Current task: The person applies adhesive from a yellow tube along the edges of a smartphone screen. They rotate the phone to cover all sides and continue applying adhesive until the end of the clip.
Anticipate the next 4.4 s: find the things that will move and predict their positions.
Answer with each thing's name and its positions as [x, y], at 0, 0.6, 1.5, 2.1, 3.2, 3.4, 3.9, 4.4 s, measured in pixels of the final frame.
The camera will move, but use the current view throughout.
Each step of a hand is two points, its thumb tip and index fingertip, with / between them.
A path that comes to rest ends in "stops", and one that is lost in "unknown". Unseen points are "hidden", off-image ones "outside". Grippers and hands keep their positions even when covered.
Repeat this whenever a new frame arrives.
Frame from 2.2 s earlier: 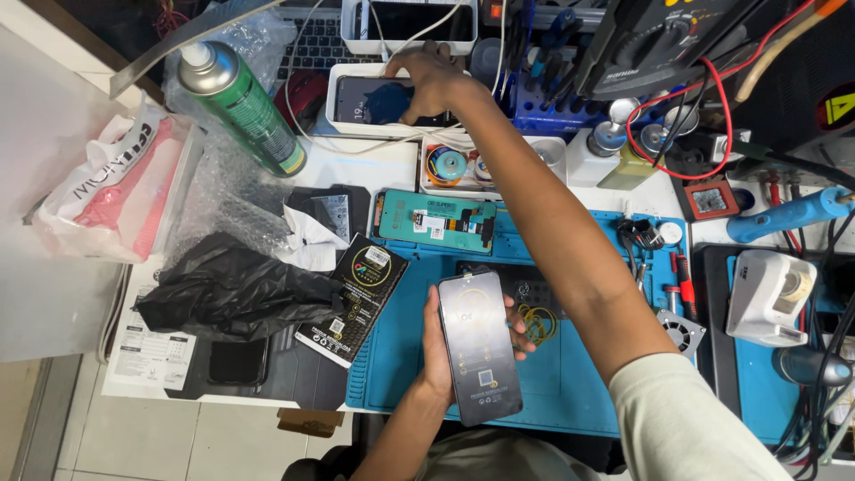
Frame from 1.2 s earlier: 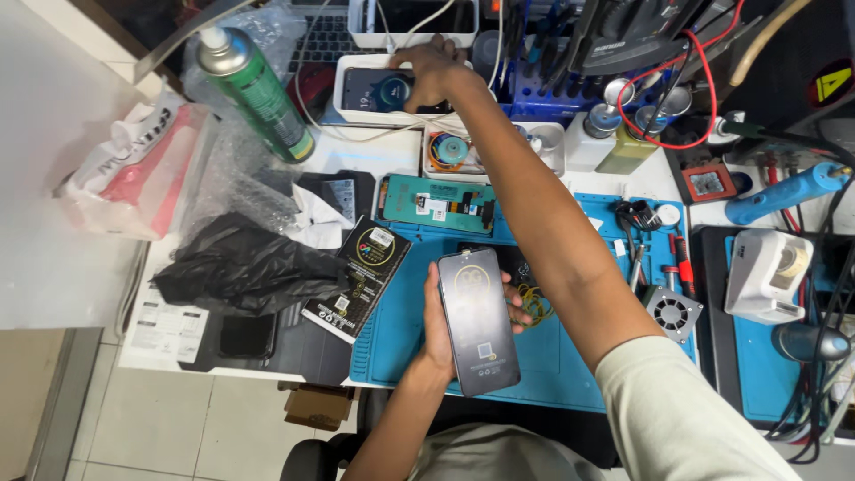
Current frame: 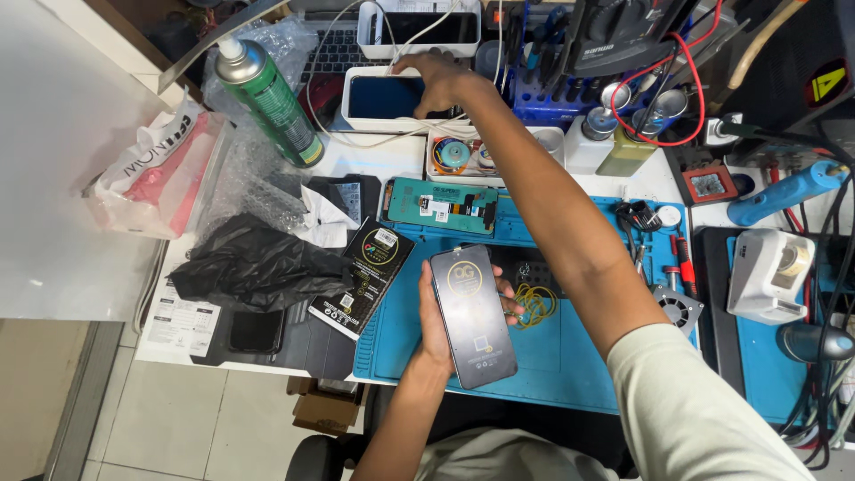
black-screen smartphone with silver frame: [473, 317] [476, 327] [535, 331] [495, 283] [381, 323] [388, 318] [417, 309] [427, 296]
clear printed screen film: [473, 317] [475, 326] [539, 333] [538, 347] [444, 191] [445, 187] [451, 199] [447, 200]
left hand: [418, 263]/[497, 273] [417, 268]/[500, 280] [492, 261]/[573, 286] [432, 236]/[519, 235] [311, 330]/[363, 273] [318, 327]/[368, 270] [346, 309]/[402, 260] [353, 299]/[411, 247]
right hand: [422, 122]/[397, 71] [431, 140]/[416, 102] [561, 279]/[562, 265] [581, 409]/[582, 393] [483, 171]/[482, 168] [507, 203]/[503, 197] [517, 205]/[509, 197] [505, 211]/[496, 190]

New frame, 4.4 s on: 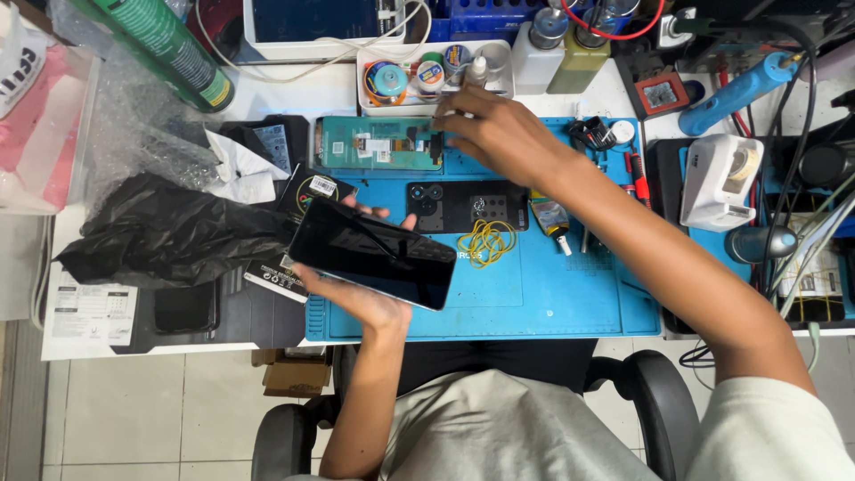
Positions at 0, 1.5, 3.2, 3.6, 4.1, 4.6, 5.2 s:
black-screen smartphone with silver frame: [373, 254] [497, 287] [517, 290] stops
small square cooling fan: [623, 230] [623, 230] [623, 230] [623, 230] [623, 230] [653, 223] [635, 175]
left hand: [289, 267]/[350, 201] [463, 325]/[452, 258] [581, 459]/[589, 380] outside unknown
right hand: [451, 148]/[438, 125] [551, 327]/[559, 231] [793, 455]/[731, 348] outside outside [650, 251]/[675, 186] [641, 204]/[637, 147]

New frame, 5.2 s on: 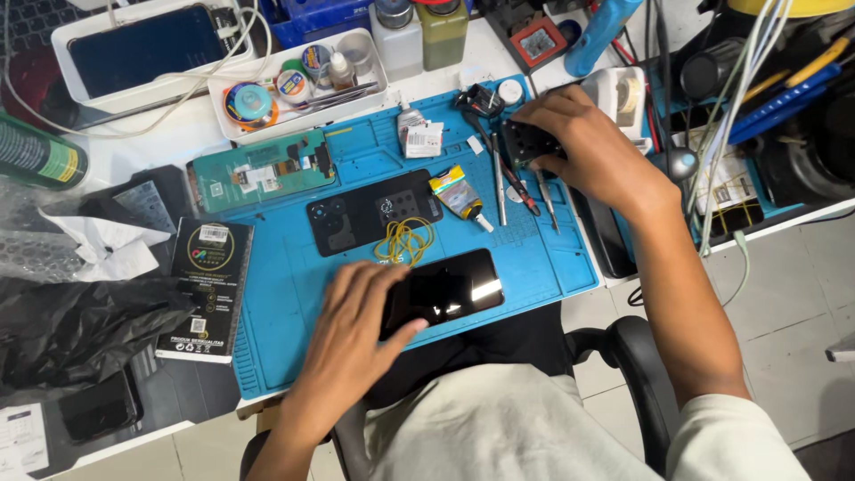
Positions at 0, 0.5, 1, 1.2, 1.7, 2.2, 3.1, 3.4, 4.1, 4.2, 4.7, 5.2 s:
small square cooling fan: [530, 142] [521, 125] [532, 135] stops
yellow adhesive tube: [456, 192] [456, 192] [456, 192] [451, 207] [398, 264] [388, 256] [350, 282] [378, 297] [396, 295] [402, 290] [400, 281] [382, 287]
small white tube cap: [484, 223] [484, 223] [460, 234] [451, 238] [350, 314] [324, 291] [272, 324] [334, 352] [386, 357] [394, 349] [383, 337] [339, 347]
left hand: [426, 328]/[403, 270] [416, 334]/[387, 250] [418, 309]/[379, 238] [438, 275]/[398, 213] [407, 258]/[395, 232] [401, 257]/[394, 246] [370, 260]/[366, 242] [386, 278]/[382, 259] [393, 268]/[393, 255] [397, 270]/[399, 252] [394, 260]/[397, 248] [384, 267]/[383, 246]
right hand: [540, 170]/[519, 115] [498, 133]/[497, 82] [454, 202]/[435, 165] [462, 204]/[447, 178] [433, 258]/[417, 227] [425, 261]/[413, 230] [401, 274]/[393, 249] [415, 269]/[408, 250] [417, 272]/[416, 258] [417, 269]/[416, 252] [425, 264]/[417, 237] [412, 261]/[408, 257]

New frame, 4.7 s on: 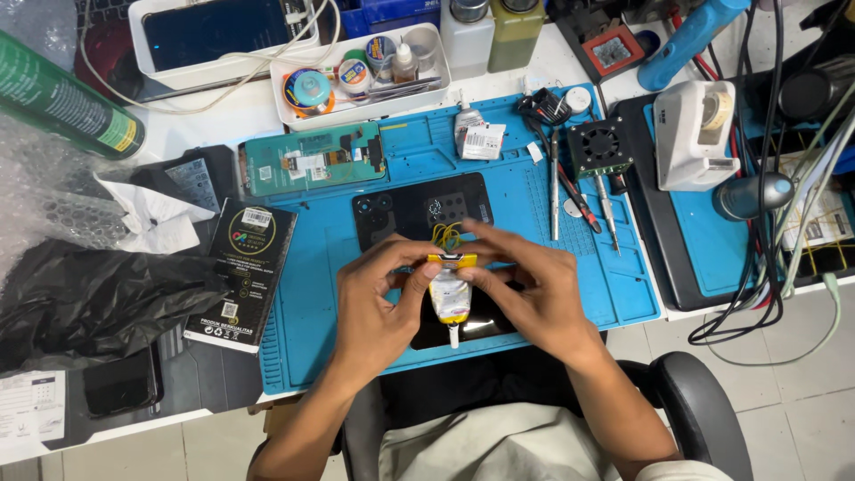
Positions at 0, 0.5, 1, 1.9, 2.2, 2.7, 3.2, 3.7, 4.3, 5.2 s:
black-screen smartphone with silver frame: [470, 313] [470, 313] [470, 313] [470, 313] [470, 313] [470, 313] [470, 313] [470, 313] [470, 313] [485, 304]
yellow adhesive tube: [452, 285] [442, 287] [431, 272] [429, 274] [432, 266] [482, 259] [542, 263] [474, 308] [581, 264] [579, 274]
small white tube cap: [454, 337] [441, 335] [418, 307] hidden hidden [461, 295] [494, 281] [425, 298] [379, 243] [411, 218]
left hand: [437, 265]/[441, 253] [427, 271]/[427, 249] [415, 271]/[412, 244] [428, 273]/[420, 247] [425, 274]/[424, 247] [470, 348]/[420, 241] [453, 338]/[428, 267] [430, 294]/[411, 287] [392, 255]/[385, 239] [428, 362]/[408, 263]
right hand: [469, 272]/[464, 243] [457, 267]/[454, 263] [443, 267]/[441, 246] [450, 276]/[444, 261] [432, 275]/[433, 246] [494, 257]/[481, 225] [532, 272]/[527, 248] [456, 313]/[457, 291] [570, 269]/[578, 248] [564, 280]/[572, 260]

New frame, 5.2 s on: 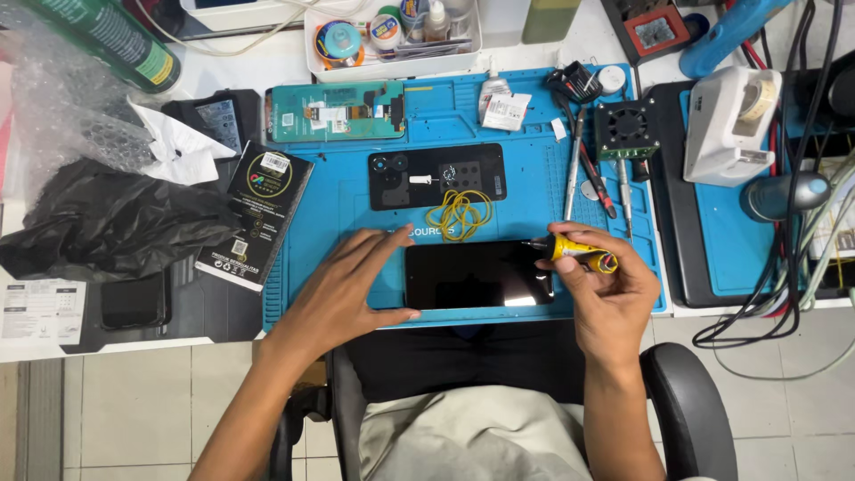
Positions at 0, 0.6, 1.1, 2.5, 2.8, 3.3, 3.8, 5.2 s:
black-screen smartphone with silver frame: [480, 274] [536, 249] [510, 257] [482, 239] stops
yellow adhesive tube: [577, 253] [670, 269] [558, 288] [514, 269] [517, 267] [515, 267] [509, 277] [509, 272]
left hand: [415, 324]/[406, 223] [548, 301]/[546, 194] [440, 206]/[544, 172] [418, 210]/[517, 179] stops
right hand: [561, 257]/[572, 237] [662, 277]/[662, 244] [526, 283]/[554, 258] [490, 259]/[519, 244] [493, 255]/[523, 242] [492, 256]/[519, 241] [489, 261]/[517, 247] [486, 259]/[514, 242]

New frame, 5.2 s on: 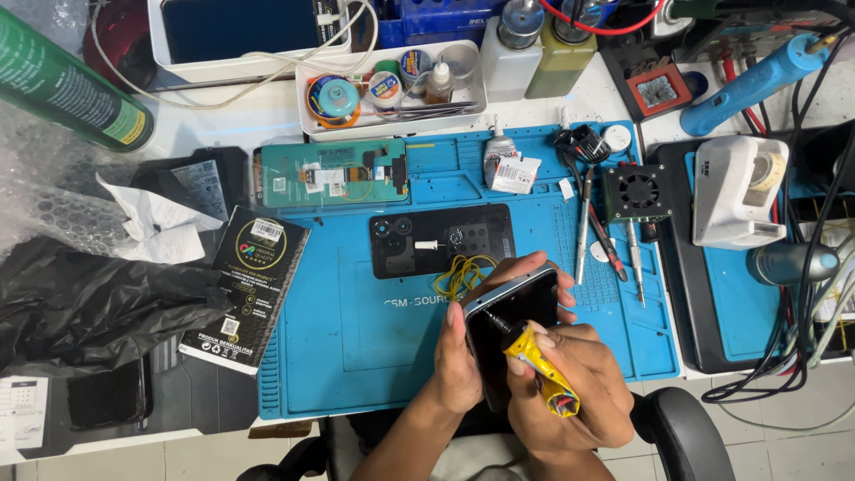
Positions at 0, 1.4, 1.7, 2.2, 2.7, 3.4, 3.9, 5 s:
yellow adhesive tube: [540, 366] [536, 374] [535, 373] [529, 380] [529, 382] stops
right hand: [512, 349]/[543, 333] [512, 356]/[540, 340] [507, 354]/[538, 341] [504, 360]/[530, 346] stops

